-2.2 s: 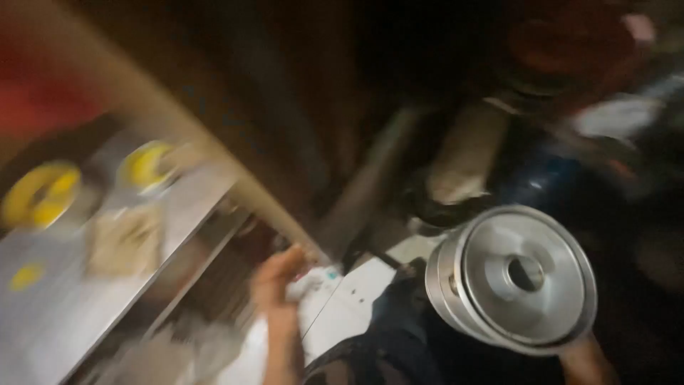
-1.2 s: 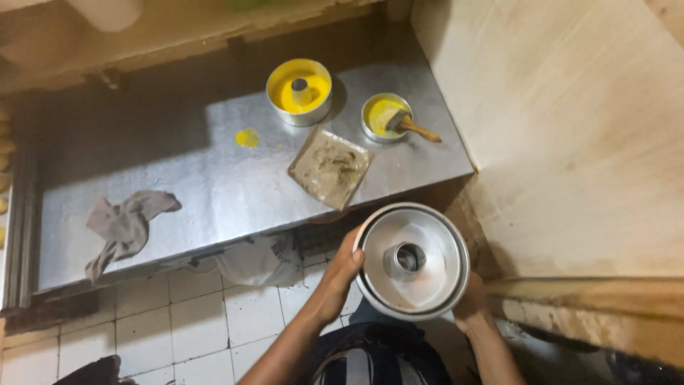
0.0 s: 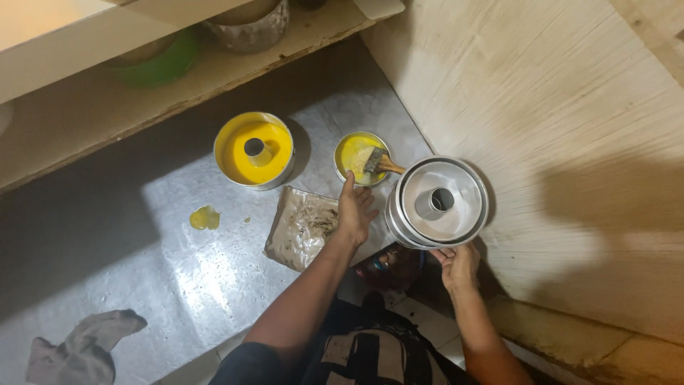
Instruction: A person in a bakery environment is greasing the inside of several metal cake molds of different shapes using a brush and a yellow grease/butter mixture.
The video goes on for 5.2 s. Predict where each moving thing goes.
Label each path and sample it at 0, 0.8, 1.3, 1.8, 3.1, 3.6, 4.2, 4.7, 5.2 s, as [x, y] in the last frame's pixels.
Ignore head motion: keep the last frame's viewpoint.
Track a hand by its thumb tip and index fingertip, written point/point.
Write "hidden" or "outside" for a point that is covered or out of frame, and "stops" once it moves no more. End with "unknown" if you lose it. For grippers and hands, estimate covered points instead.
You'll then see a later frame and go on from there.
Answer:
stack of metal tube cake molds: [436, 205] [432, 184] [428, 190] [418, 194] [424, 193] stops
stained metal tube cake mold: hidden hidden [435, 175] [431, 169] [554, 250] [523, 277] [445, 150] [377, 83] [367, 89]
silver tube cake mold: hidden hidden hidden hidden [376, 154] [387, 170] [296, 254] [246, 339] [257, 368]
left hand: [348, 168]/[361, 188] [396, 166]/[386, 152] [402, 173]/[406, 148] [408, 204]/[398, 157] [339, 148]/[339, 150] [351, 154]/[359, 158] [235, 233]/[273, 227] [187, 366]/[206, 341] outside/[229, 371]
right hand: [451, 234]/[454, 229] [439, 211]/[441, 214] [457, 200]/[455, 191] [425, 192]/[429, 163] [551, 255]/[559, 242] [531, 286]/[550, 265] [447, 165]/[465, 133] [370, 88]/[391, 78] [373, 138]/[388, 117]

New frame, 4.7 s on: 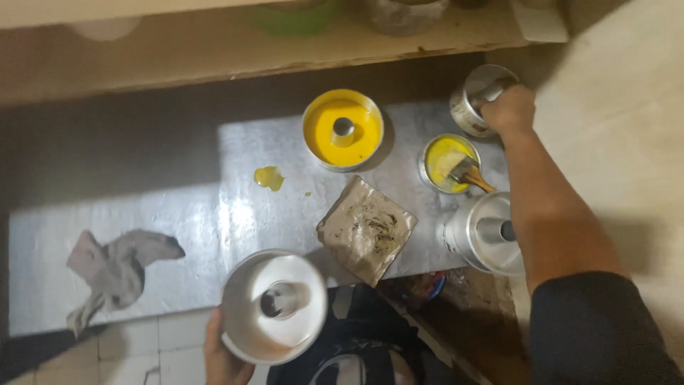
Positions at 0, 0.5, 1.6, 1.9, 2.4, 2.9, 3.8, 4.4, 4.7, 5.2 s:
stained metal tube cake mold: [483, 101] [466, 105] stops
silver tube cake mold: [274, 306] [277, 338] [179, 279] [216, 265] [235, 268] [183, 266] [160, 267] [178, 273] [178, 265] [195, 277]
wooden-handled pastry brush: [468, 173] [468, 173] [444, 126] [246, 230] [213, 269] [202, 268] [236, 213] [256, 185] [235, 221] [211, 263]
left hand: [216, 310]/[237, 293] [224, 361]/[250, 329] [134, 294]/[150, 269] [177, 281]/[184, 258] [197, 274]/[209, 250] [157, 283]/[159, 251] [144, 277]/[135, 264] [146, 282]/[148, 267] [160, 280]/[158, 257] [110, 259]/[185, 260]
right hand: [476, 103]/[501, 101] [464, 157]/[486, 141] [501, 154]/[492, 150] [273, 219]/[271, 209] [211, 267]/[205, 266] [210, 252]/[211, 256] [246, 204]/[248, 202] [270, 180]/[268, 176] [250, 210]/[256, 206] [222, 262]/[214, 259]

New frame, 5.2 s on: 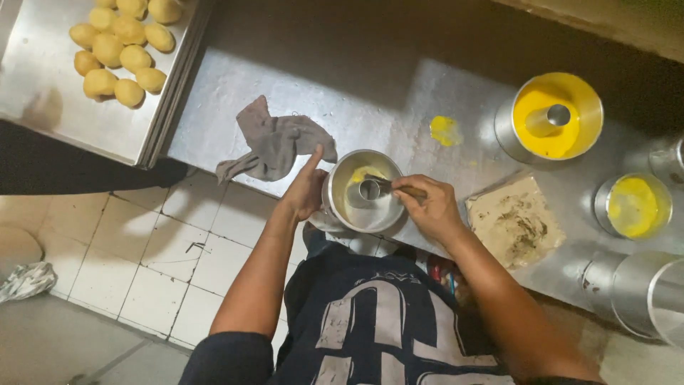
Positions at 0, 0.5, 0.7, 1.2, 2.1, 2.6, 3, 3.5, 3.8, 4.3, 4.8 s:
silver tube cake mold: [363, 191] [376, 177] [381, 171] [383, 163] [390, 184] [388, 183] [387, 160] [385, 161] [375, 164] [371, 165] [391, 169]
wooden-handled pastry brush: [389, 186] [410, 164] [410, 185] [429, 158] [413, 176] [426, 173] [425, 180] [400, 197] [404, 192] [433, 180] [424, 173]
left hand: [323, 137]/[346, 171] [376, 175]/[358, 150] [378, 180]/[354, 149] [374, 172]/[356, 137] [396, 173]/[382, 147] [389, 168]/[375, 149] [373, 152]/[365, 146] [381, 144]/[362, 143] [369, 145]/[352, 148] [355, 142]/[349, 148] [397, 187]/[365, 145]
right hand: [395, 191]/[392, 184] [415, 162]/[416, 159] [416, 175]/[414, 176] [430, 151]/[433, 153] [417, 188]/[414, 185] [434, 178]/[435, 173] [450, 169]/[453, 175] [396, 199]/[397, 196] [406, 202]/[408, 200] [456, 181]/[456, 186] [422, 158]/[424, 166]

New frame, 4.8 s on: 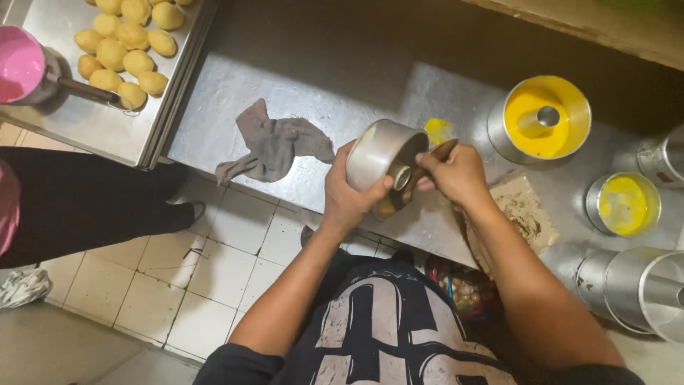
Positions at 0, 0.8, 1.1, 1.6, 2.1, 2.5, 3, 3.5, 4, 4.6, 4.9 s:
silver tube cake mold: [387, 166] [379, 202] [379, 191] [375, 199] [386, 205] [386, 186] [383, 179] [385, 175] [385, 167] [373, 175] [383, 170]
wooden-handled pastry brush: [419, 171] [383, 179] [399, 175] [397, 199] [394, 185] [416, 182] [413, 182] [421, 172] [431, 166] [433, 175] [408, 196]
left hand: [393, 183]/[362, 144] [380, 158]/[381, 180] [388, 161]/[370, 168] [357, 148]/[361, 175] [396, 170]/[379, 179] [401, 185]/[370, 160] [392, 205]/[364, 159] [389, 212]/[376, 147] [384, 215]/[364, 134] [358, 209]/[346, 135] [375, 217]/[355, 132]
right hand: [417, 157]/[419, 164] [392, 214]/[380, 208] [412, 194]/[404, 189] [393, 199]/[391, 198] [389, 215]/[386, 209] [413, 183]/[414, 179] [407, 186]/[407, 183] [416, 172]/[416, 174] [424, 157]/[422, 165] [445, 157]/[449, 159] [416, 176]/[418, 190]

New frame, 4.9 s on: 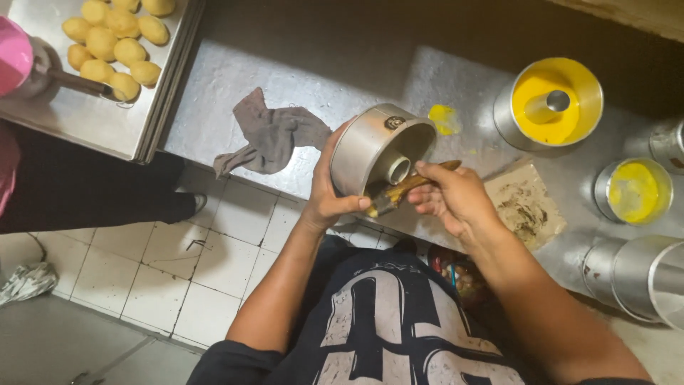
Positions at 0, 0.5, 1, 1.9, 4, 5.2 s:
stained metal tube cake mold: [669, 144] [669, 144] [669, 144] [669, 144] outside outside
silver tube cake mold: [382, 158] [367, 177] [386, 181] [353, 131] outside outside
silver tube cake mold: hidden hidden hidden hidden [676, 278] outside
wooden-handled pastry brush: [408, 185] [437, 180] [372, 197] [446, 168] [641, 356] outside
left hand: [374, 208]/[352, 118] [318, 186]/[343, 140] [337, 183]/[360, 144] [339, 146]/[317, 111] [681, 108]/[652, 111] outside/[664, 223]
right hand: [416, 164]/[419, 179] [450, 172]/[456, 170] [373, 196]/[373, 196] [476, 143]/[476, 147] outside outside

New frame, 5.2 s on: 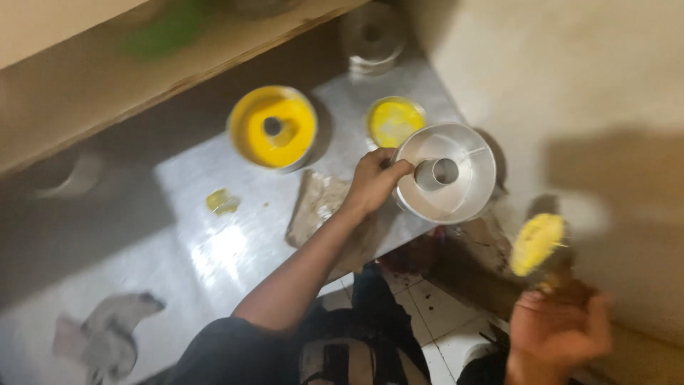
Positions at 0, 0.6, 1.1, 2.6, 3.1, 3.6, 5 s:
silver tube cake mold: [445, 173] [184, 342] [173, 354] outside outside [136, 330] [143, 323]
wooden-handled pastry brush: [547, 262] [243, 218] [211, 211] hidden hidden [156, 313] [183, 309]
left hand: [407, 166]/[405, 161] [120, 374]/[147, 337] outside/[144, 371] outside/[99, 381] outside/[135, 341] [107, 349]/[106, 334] [112, 349]/[120, 331]
right hand: [600, 296]/[585, 287] [255, 217]/[256, 211] [215, 205]/[209, 202] unknown

